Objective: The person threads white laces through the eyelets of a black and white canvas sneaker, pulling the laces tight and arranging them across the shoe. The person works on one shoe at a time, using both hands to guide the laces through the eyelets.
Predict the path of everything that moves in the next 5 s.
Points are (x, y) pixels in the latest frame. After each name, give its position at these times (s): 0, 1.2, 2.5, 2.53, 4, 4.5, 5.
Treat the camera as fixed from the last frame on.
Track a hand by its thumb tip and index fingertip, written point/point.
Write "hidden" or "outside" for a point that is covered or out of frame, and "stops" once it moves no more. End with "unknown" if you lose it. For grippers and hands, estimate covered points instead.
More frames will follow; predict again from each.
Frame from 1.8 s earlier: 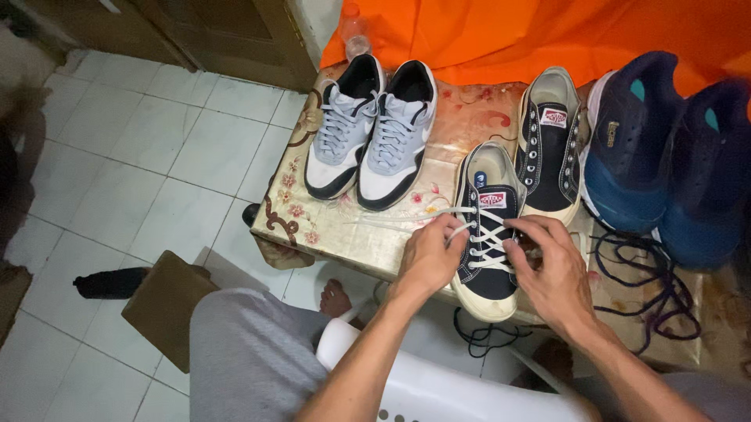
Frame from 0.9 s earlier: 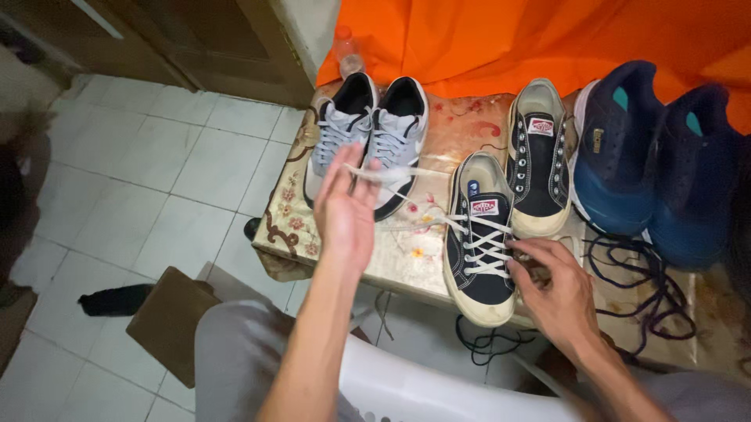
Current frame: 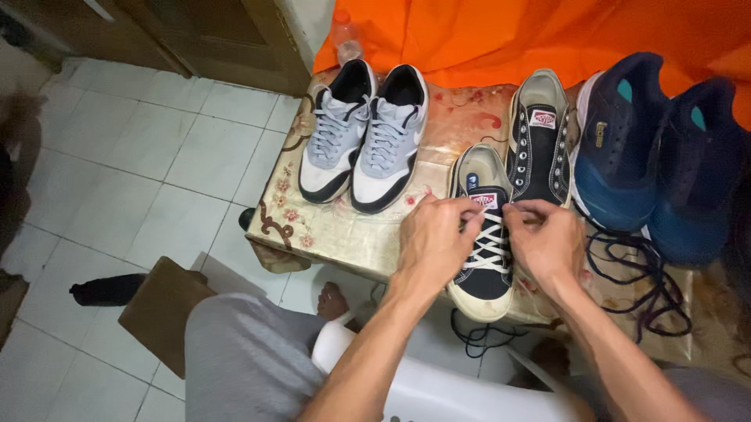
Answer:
white shoelace: (486, 240) (497, 249) (500, 241) (501, 242) (511, 225) (484, 231) (475, 235)
left hand: (480, 217)/(477, 209) (489, 209)/(490, 209) (502, 206)/(508, 198) (503, 207)/(510, 198) (485, 205)/(460, 186) (461, 198)/(456, 198) (452, 203)/(454, 198)
right hand: (507, 208)/(516, 208) (510, 210)/(510, 212) (520, 214)/(515, 215) (521, 214)/(515, 213) (606, 144)/(579, 147) (475, 173)/(465, 168) (463, 203)/(455, 195)

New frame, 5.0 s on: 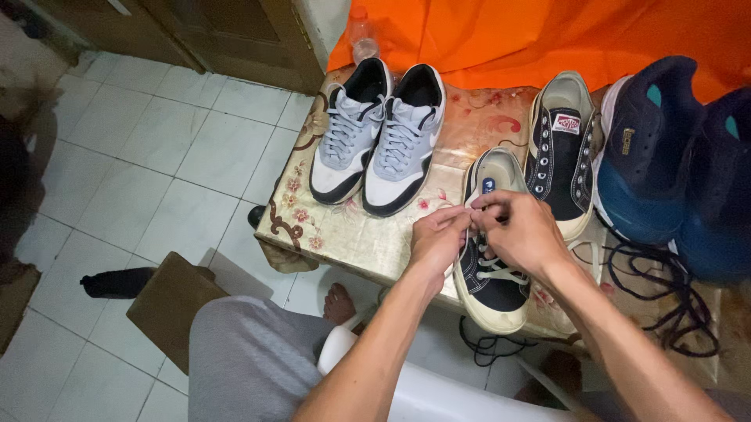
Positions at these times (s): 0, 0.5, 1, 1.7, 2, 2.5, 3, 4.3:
left hand: (468, 215)/(470, 209) (468, 213)/(472, 211) (471, 213)/(470, 208) (464, 211)/(467, 210) (400, 194)/(404, 198) (410, 198)/(394, 185) (480, 230)/(472, 227) (489, 207)/(488, 200)
right hand: (480, 217)/(471, 208) (482, 206)/(480, 203) (483, 201)/(487, 198) (483, 206)/(479, 196) (496, 218)/(496, 205) (512, 213)/(515, 202) (521, 212)/(530, 207) (532, 222)/(549, 235)

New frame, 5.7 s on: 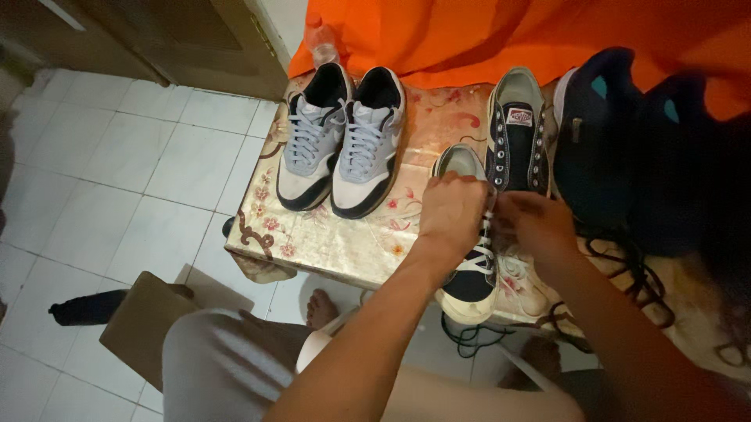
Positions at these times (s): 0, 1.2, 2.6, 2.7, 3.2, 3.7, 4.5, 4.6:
black and white canvas sneaker: (466, 234) (457, 271) (436, 276) (435, 279) (425, 280) (425, 280) (419, 274) (417, 275)
white shoelace: (481, 244) (445, 269) (445, 261) (444, 264) (441, 261) (440, 257) (434, 258) (433, 258)
left hand: (471, 209)/(479, 205) (422, 250)/(419, 233) (410, 266)/(403, 251) (409, 270)/(402, 255) (397, 263)/(393, 259) (456, 301)/(457, 303) (404, 275)/(381, 239) (397, 271)/(380, 243)
right hand: (504, 199)/(497, 202) (431, 255)/(435, 245) (437, 234)/(444, 230) (440, 224)/(445, 228) (447, 220)/(451, 233) (461, 278)/(476, 288) (439, 234)/(442, 225) (437, 226)/(441, 226)

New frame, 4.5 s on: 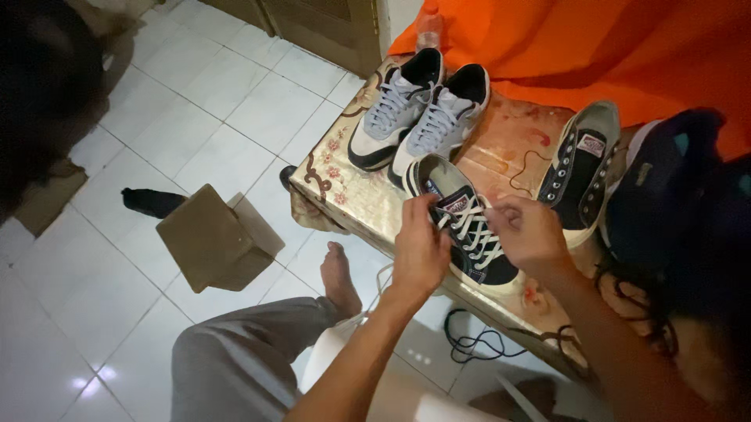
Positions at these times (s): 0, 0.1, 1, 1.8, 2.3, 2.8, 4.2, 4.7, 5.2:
black and white canvas sneaker: (465, 223) (464, 222) (459, 227) (463, 230) (464, 222) (488, 219) (484, 150) stops
white shoelace: (473, 231) (474, 230) (474, 227) (478, 241) (471, 222) (489, 221) (487, 145) stops
black and white canvas sneaker: (580, 173) (580, 173) (580, 173) (580, 173) (580, 173) (580, 173) (601, 161) (610, 172) (610, 172)
white shoelace: (593, 269) (593, 269) (593, 269) (593, 269) (593, 269) (593, 269) (593, 269) (593, 269) (587, 246)
left hand: (443, 235)/(434, 199) (439, 230)/(433, 201) (412, 165)/(414, 135) (442, 178)/(435, 164) (478, 242)/(432, 188) (495, 225)/(476, 169) (512, 223)/(486, 171) (516, 289)/(523, 249) (561, 279)/(550, 239)
right hand: (485, 212)/(489, 208) (486, 203)/(488, 207) (435, 181)/(429, 164) (454, 204)/(443, 188) (456, 193)/(461, 175) (515, 196)/(522, 194) (566, 202)/(605, 166) (549, 256)/(586, 217) (549, 238)/(549, 229)

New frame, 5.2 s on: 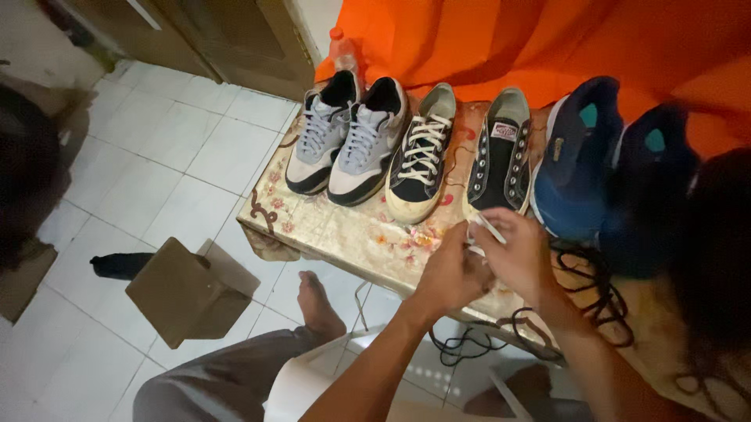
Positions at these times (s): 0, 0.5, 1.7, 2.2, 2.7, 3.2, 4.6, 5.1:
black and white canvas sneaker: (499, 158) (499, 158) (494, 157) (483, 151) (474, 147) (474, 147) (481, 178) (478, 187)
white shoelace: (483, 232) (469, 182) (483, 182) (475, 192) (462, 159) (486, 177) (480, 181) (470, 197)
left hand: (489, 266)/(475, 230) (436, 170)/(451, 180) (470, 171)/(468, 170) (460, 180)/(459, 186) (460, 146)/(456, 162) (421, 127)/(412, 132) (476, 182)/(466, 139) (459, 201)/(453, 170)
right hand: (475, 229)/(476, 220) (507, 167)/(513, 162) (514, 158)/(503, 142) (493, 149)/(488, 126) (465, 170)/(464, 156) (567, 146)/(567, 170) (487, 175)/(511, 192) (493, 185)/(512, 193)

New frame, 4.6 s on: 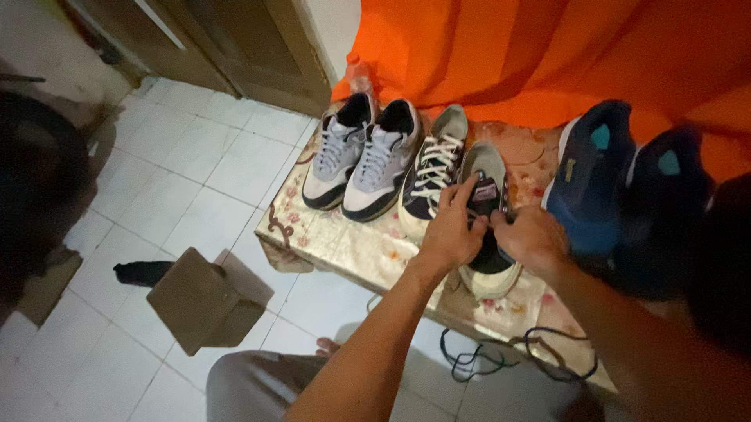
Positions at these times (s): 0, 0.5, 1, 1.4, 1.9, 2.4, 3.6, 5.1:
black and white canvas sneaker: (486, 220) (483, 228) (493, 156) (382, 241) hidden hidden hidden hidden
white shoelace: (486, 218) (476, 232) (479, 188) (495, 334) outside hidden hidden hidden
left hand: (481, 223)/(472, 179) (463, 241)/(458, 209) (456, 245)/(442, 222) (327, 255)/(337, 241) unknown
right hand: (493, 215)/(517, 231) (499, 221)/(518, 230) (537, 159)/(547, 171) (551, 110)/(549, 82) unknown

